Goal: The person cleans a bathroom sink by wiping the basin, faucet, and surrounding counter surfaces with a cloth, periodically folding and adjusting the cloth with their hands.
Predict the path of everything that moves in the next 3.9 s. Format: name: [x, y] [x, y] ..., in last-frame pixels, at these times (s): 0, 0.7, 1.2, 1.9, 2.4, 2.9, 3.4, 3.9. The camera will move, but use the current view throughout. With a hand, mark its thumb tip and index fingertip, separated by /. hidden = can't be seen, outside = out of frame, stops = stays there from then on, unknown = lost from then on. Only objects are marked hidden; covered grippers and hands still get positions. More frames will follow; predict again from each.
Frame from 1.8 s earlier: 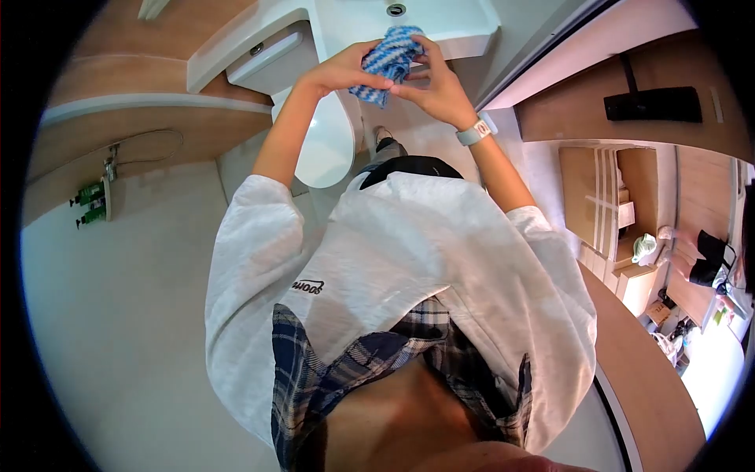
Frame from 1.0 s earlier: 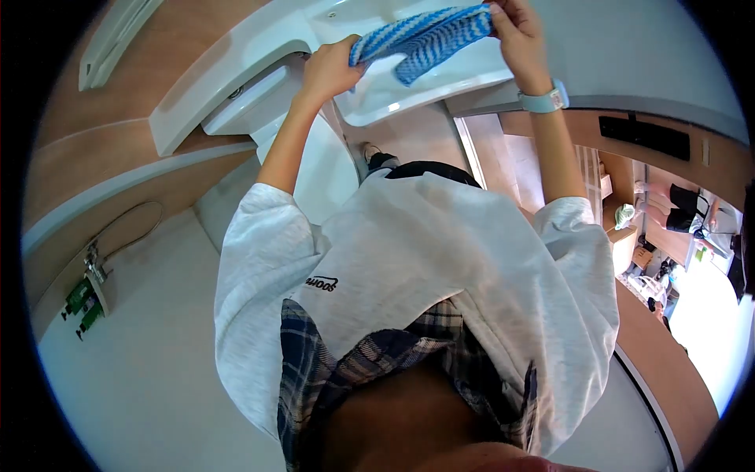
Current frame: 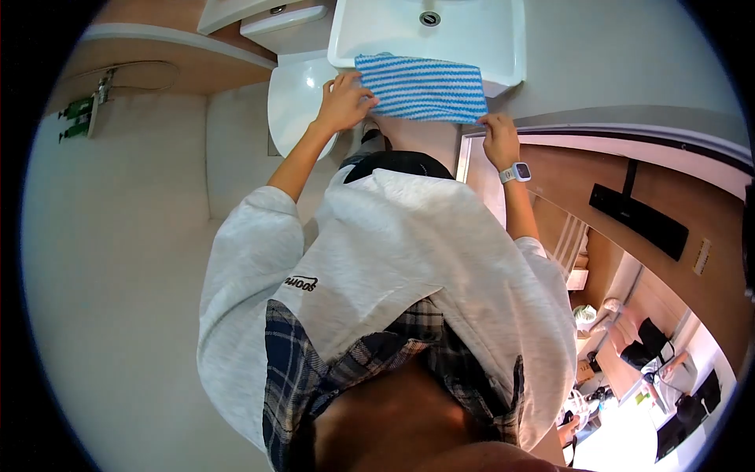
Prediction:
blue and white striped cloth: [422, 90] [421, 67] [418, 64] [455, 62] [441, 78] [360, 55] [466, 61] [404, 55]
left hand: [371, 101]/[367, 96] [405, 82]/[405, 60] [414, 75]/[408, 63] [451, 73]/[451, 56] [423, 83]/[426, 66] [359, 90]/[359, 57] [453, 84]/[457, 71] [393, 76]/[396, 57]
right hand: [489, 124]/[483, 119] [448, 80]/[445, 62] [435, 92]/[440, 69] unknown

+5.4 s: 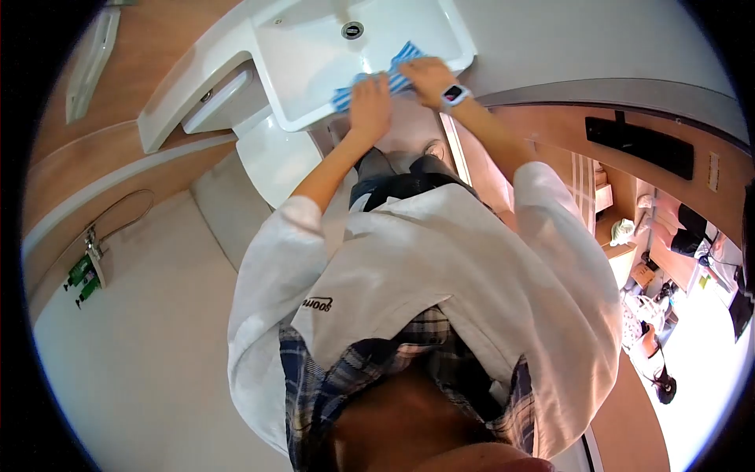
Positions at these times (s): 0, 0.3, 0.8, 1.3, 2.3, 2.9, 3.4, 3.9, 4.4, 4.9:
blue and white striped cloth: [392, 78] [423, 54] [423, 58] [366, 95] [301, 69] [451, 61] [462, 55] [452, 62] [407, 87] [394, 82]
left hand: [384, 110]/[380, 77] [425, 85]/[422, 62] [419, 92]/[424, 67] [350, 131]/[358, 97] [287, 91]/[288, 70] [444, 84]/[431, 61] [444, 75]/[442, 63] [435, 108]/[447, 72] [364, 113]/[357, 84] [362, 120]/[358, 88]
right hand: [420, 84]/[402, 68] [443, 81]/[433, 51] [446, 89]/[433, 61] [402, 116]/[373, 91] [289, 113]/[291, 78] [462, 90]/[455, 63] [460, 76]/[476, 59] [456, 55]/[478, 69] [410, 111]/[423, 76] [426, 93]/[451, 84]

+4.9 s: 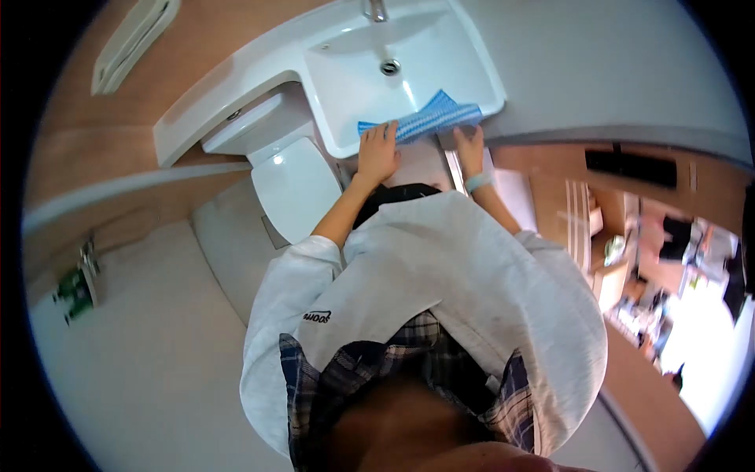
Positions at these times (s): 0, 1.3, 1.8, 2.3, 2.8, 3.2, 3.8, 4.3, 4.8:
blue and white striped cloth: [427, 119] [418, 126] [387, 137] [317, 152] [311, 124] [284, 77] [235, 80] [214, 92] [212, 95]
left hand: [397, 153]/[396, 122] [381, 145]/[381, 123] [331, 242]/[315, 225] [315, 306]/[303, 298] [308, 290]/[301, 283] [310, 292]/[303, 287] [302, 271]/[296, 268] [305, 277]/[300, 276] [300, 280]/[294, 277]
right hand: [454, 130]/[473, 123] [463, 116]/[452, 119] [403, 144]/[394, 119] [316, 169]/[323, 147] [300, 136]/[321, 112] [277, 80]/[283, 55] [232, 95]/[222, 72] [210, 104]/[207, 80] [218, 109]/[204, 93]

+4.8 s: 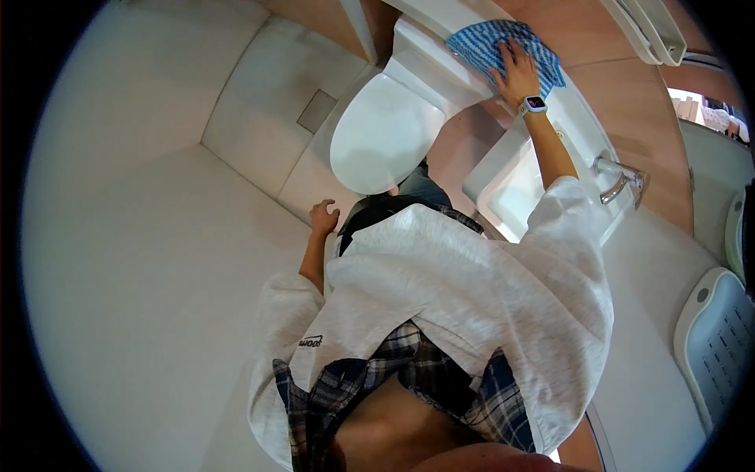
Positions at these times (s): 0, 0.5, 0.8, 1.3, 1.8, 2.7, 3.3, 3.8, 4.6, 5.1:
blue and white striped cloth: [504, 55] [487, 36] [462, 3] [468, 17] [556, 135] [502, 218] [540, 268] [519, 238] [521, 242] [531, 249]
left hand: [337, 210]/[332, 200] [370, 245]/[361, 240] [386, 253]/[376, 249] [370, 247]/[361, 242] [352, 207]/[347, 195] [384, 225]/[391, 217] [521, 262]/[540, 258] [487, 233]/[506, 227] [500, 237]/[522, 231] [514, 251]/[532, 237]
right hand: [490, 67]/[502, 42] [462, 39]/[477, 16] [432, 7]/outside [456, 32]/[464, 1] [536, 138]/[565, 131] [496, 238]/[511, 224] [534, 280]/[545, 268] [517, 269]/[529, 260] [539, 274]/[539, 269] [544, 275]/[544, 275]

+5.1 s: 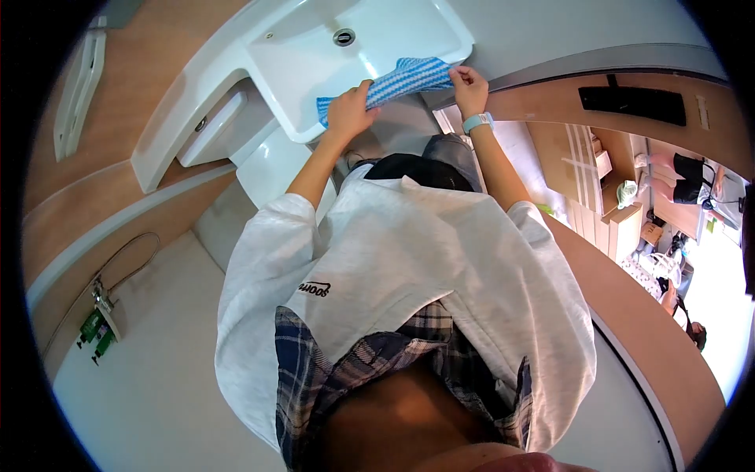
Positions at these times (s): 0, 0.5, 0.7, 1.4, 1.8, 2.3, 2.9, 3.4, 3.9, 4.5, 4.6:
blue and white striped cloth: [393, 85] [385, 84] [348, 102] [420, 59] [377, 86] [324, 113] [325, 101] [431, 62] [281, 69] [299, 17] [302, 17]
left hand: [381, 111]/[371, 82] [372, 113]/[367, 84] [339, 133]/[334, 100] [415, 87]/[412, 63] [370, 109]/[369, 84] [303, 140]/[313, 117] [340, 134]/[335, 104] [424, 87]/[420, 62] [282, 75]/[260, 55] [298, 15]/outside [305, 20]/[311, 1]
right hand: [450, 71]/[453, 70] [419, 87]/[405, 67] [381, 102]/[364, 87] [450, 66]/[435, 55] [416, 90]/[399, 70] [378, 115]/[366, 99] [485, 125]/[481, 113] [482, 120]/[476, 110] [459, 147]/[455, 136] [490, 218]/[491, 209] [494, 225]/[496, 216]

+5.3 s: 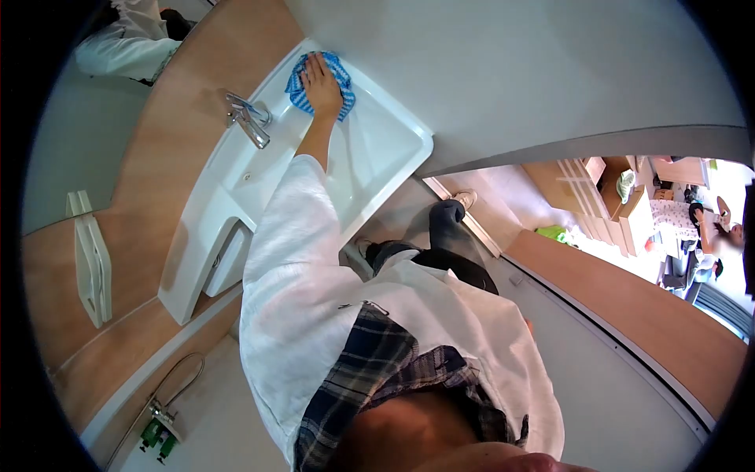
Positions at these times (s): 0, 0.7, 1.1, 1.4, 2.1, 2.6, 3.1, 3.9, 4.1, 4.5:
blue and white striped cloth: [321, 85] [351, 101] [409, 160] [371, 200] [343, 261] [325, 216] [357, 215] [380, 213] [369, 218] [374, 210]
left hand: [328, 80]/[316, 54] [374, 111]/[355, 72] [407, 174]/[417, 152] [355, 222]/[352, 206] [360, 283]/[353, 256] [269, 235]/[257, 221] [331, 262]/[334, 253] [349, 235]/[341, 225] [315, 254]/[303, 245] [351, 250]/[335, 224]
right hand: [510, 318]/[511, 314] [523, 301]/[521, 294] [501, 260]/[501, 252] [457, 278]/[456, 268] [370, 245]/[367, 234] [362, 165]/[359, 146] [402, 198]/[404, 185] [425, 206]/[428, 199] stops

